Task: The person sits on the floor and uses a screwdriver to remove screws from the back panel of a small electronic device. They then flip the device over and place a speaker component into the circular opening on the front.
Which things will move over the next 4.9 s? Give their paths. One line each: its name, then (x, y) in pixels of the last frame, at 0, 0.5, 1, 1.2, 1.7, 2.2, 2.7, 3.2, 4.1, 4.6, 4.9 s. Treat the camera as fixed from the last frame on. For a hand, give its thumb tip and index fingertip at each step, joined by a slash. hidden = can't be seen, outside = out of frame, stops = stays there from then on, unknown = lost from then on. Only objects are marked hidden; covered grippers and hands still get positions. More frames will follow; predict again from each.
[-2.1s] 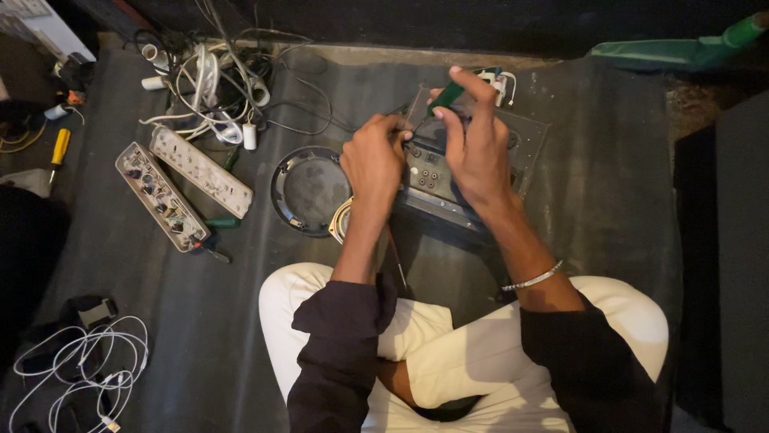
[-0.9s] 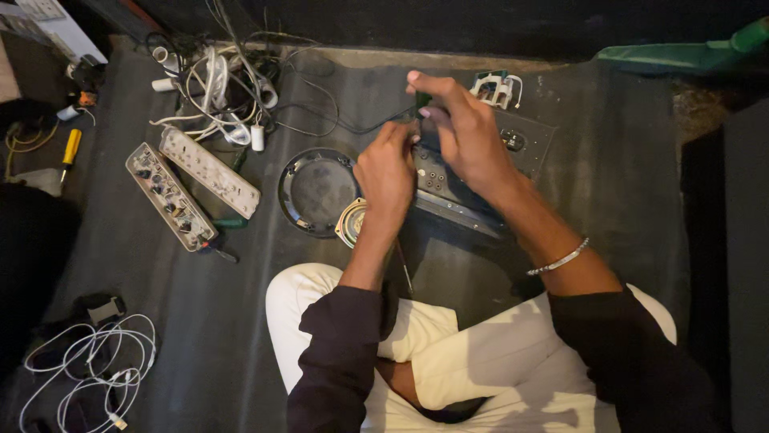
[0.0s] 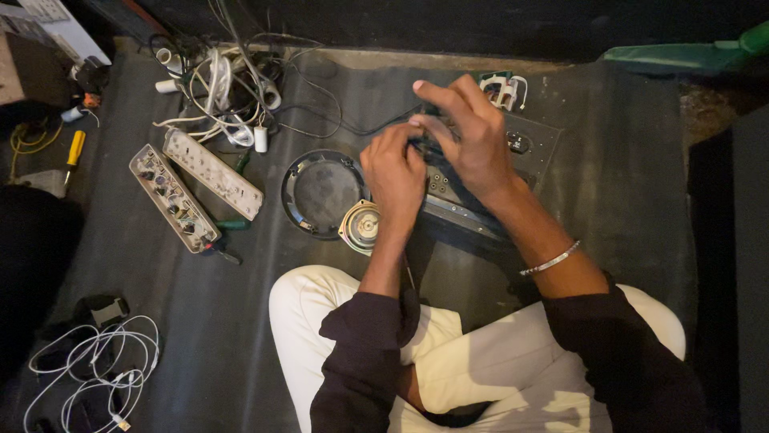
right hand: (414, 120)/(417, 83) (434, 110)/(429, 79) (431, 115)/(429, 81) (431, 112)/(441, 77) (440, 106)/(443, 77) (443, 111)/(438, 89) (438, 107)/(446, 83) (437, 106)/(446, 87) (431, 114)/(429, 89) (430, 114)/(436, 88) (433, 106)/(434, 94)

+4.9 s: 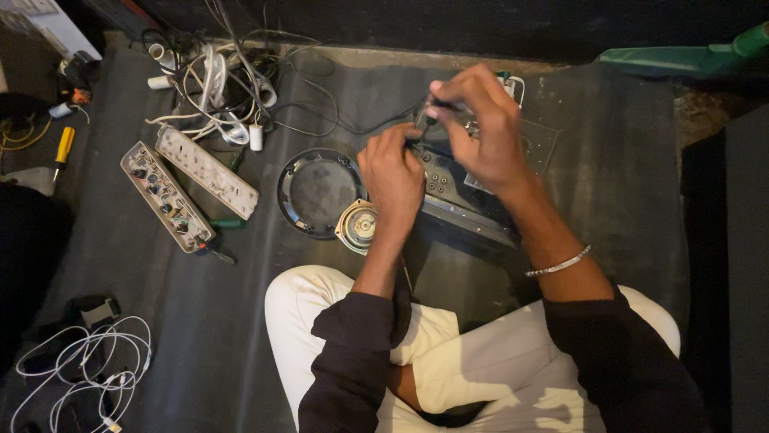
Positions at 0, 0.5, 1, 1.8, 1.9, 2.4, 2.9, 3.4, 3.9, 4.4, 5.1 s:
right hand: (431, 104)/(432, 92) (433, 104)/(440, 87) (429, 113)/(434, 84) (431, 111)/(426, 92) (435, 106)/(439, 79) (425, 114)/(429, 84) (433, 112)/(433, 79) (432, 112)/(434, 81) (436, 106)/(427, 67) (433, 119)/(418, 90) (432, 116)/(423, 93)

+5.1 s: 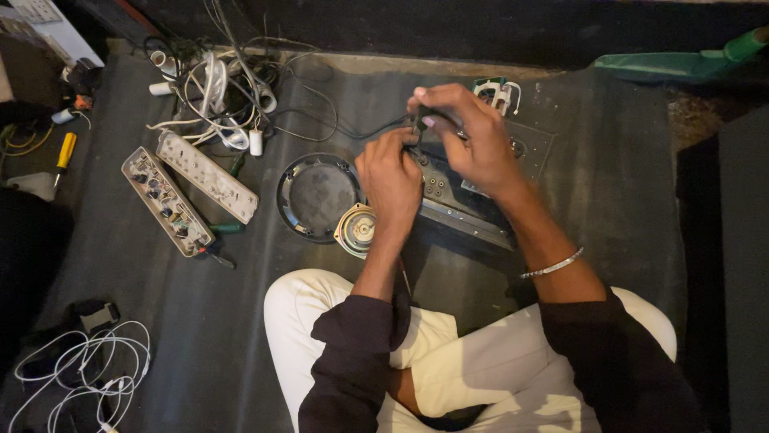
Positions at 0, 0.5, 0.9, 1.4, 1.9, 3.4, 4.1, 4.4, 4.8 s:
green-handled screwdriver: (423, 117) (444, 105) (432, 109) (428, 113) (430, 109) (425, 114) (421, 121) (421, 116) (424, 112)
right hand: (430, 120)/(421, 97) (440, 106)/(455, 75) (435, 107)/(429, 90) (421, 117)/(426, 92) (438, 108)/(426, 88) (436, 114)/(418, 87) (430, 126)/(413, 96) (423, 120)/(415, 89) (424, 116)/(420, 84)

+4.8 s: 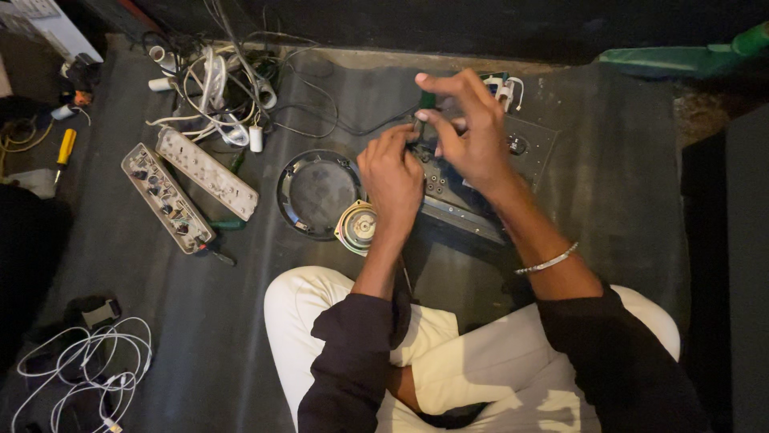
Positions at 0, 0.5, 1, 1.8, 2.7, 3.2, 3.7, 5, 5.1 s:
green-handled screwdriver: (425, 107) (428, 106) (427, 108) (427, 106) (434, 104) (438, 100) (458, 114) (483, 138) (482, 138)
left hand: (405, 152)/(411, 131) (404, 150)/(411, 132) (404, 151)/(412, 133) (403, 153)/(411, 137) (366, 160)/(370, 134) (354, 202)/(358, 194) (378, 219)/(366, 208) (354, 235)/(339, 222) (345, 223)/(338, 219)
right hand: (425, 111)/(421, 79) (447, 109)/(428, 86) (446, 109)/(426, 81) (433, 107)/(428, 82) (435, 107)/(435, 76) (438, 96)/(439, 64) (461, 119)/(465, 87) (483, 138)/(499, 108) (482, 138)/(501, 110)

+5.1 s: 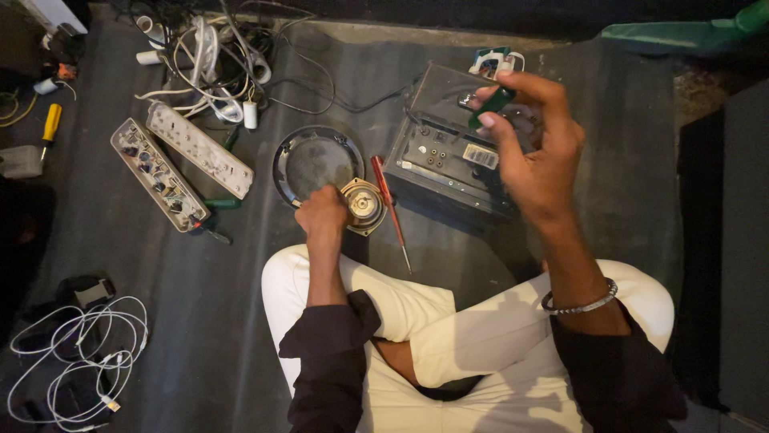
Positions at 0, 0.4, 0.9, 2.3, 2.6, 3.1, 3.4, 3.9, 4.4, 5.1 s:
green-handled screwdriver: (484, 113) (488, 113) (489, 111) (512, 110) (499, 126) (545, 100) (520, 123) (524, 142) (516, 145) (506, 150)
black speaker box with control panel: (466, 143) (466, 143) (466, 143) (466, 143) (466, 143) (466, 143) (472, 140) (472, 153) (457, 162) (455, 164)
left hand: (340, 203)/(333, 199) (349, 216)/(326, 192) (340, 200)/(325, 172) (449, 187)/(444, 176) (434, 173)/(438, 156) (400, 159)/(401, 155) (394, 153)/(393, 150) (399, 171)/(398, 171) (372, 149)/(370, 150) (384, 149)/(388, 152)
right hand: (484, 113)/(506, 81) (487, 113)/(509, 81) (489, 112)/(511, 72) (512, 123)/(522, 88) (500, 137)/(503, 106) (534, 102)/(548, 57) (499, 133)/(514, 113) (490, 146)/(533, 121) (483, 146)/(518, 111) (472, 162)/(510, 111)

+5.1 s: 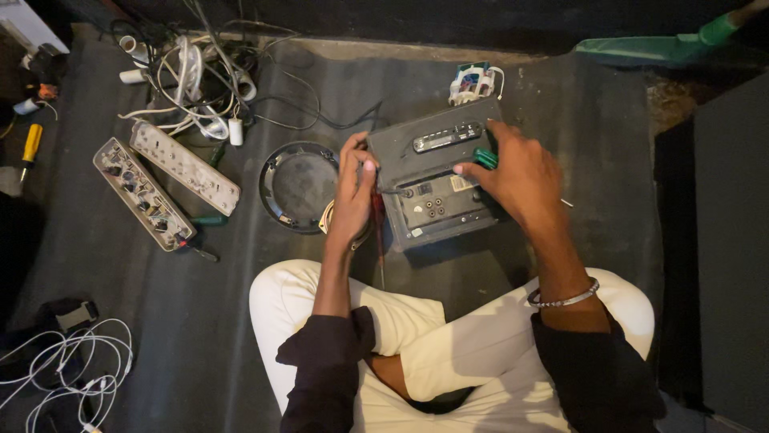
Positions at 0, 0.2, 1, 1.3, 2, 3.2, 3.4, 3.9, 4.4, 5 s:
green-handled screwdriver: (489, 160) (483, 162) (465, 153) (476, 149) (453, 162) (461, 152) (464, 156) (462, 160) (443, 139) (433, 146)
left hand: (371, 162)/(375, 164) (368, 162)/(368, 161) (388, 163)/(388, 161) (389, 154)/(389, 154) (390, 160)/(390, 157) (394, 162)/(394, 156) (393, 158)/(390, 151) (391, 159)/(386, 144) (396, 162)/(394, 149) (396, 162)/(393, 145)
right hand: (457, 172)/(492, 122) (452, 172)/(483, 120) (449, 163)/(456, 131) (461, 153)/(455, 121) (435, 168)/(435, 137) (434, 151)/(437, 129) (436, 164)/(447, 137) (475, 135)/(465, 127) (460, 134)/(466, 112) (447, 145)/(454, 121)

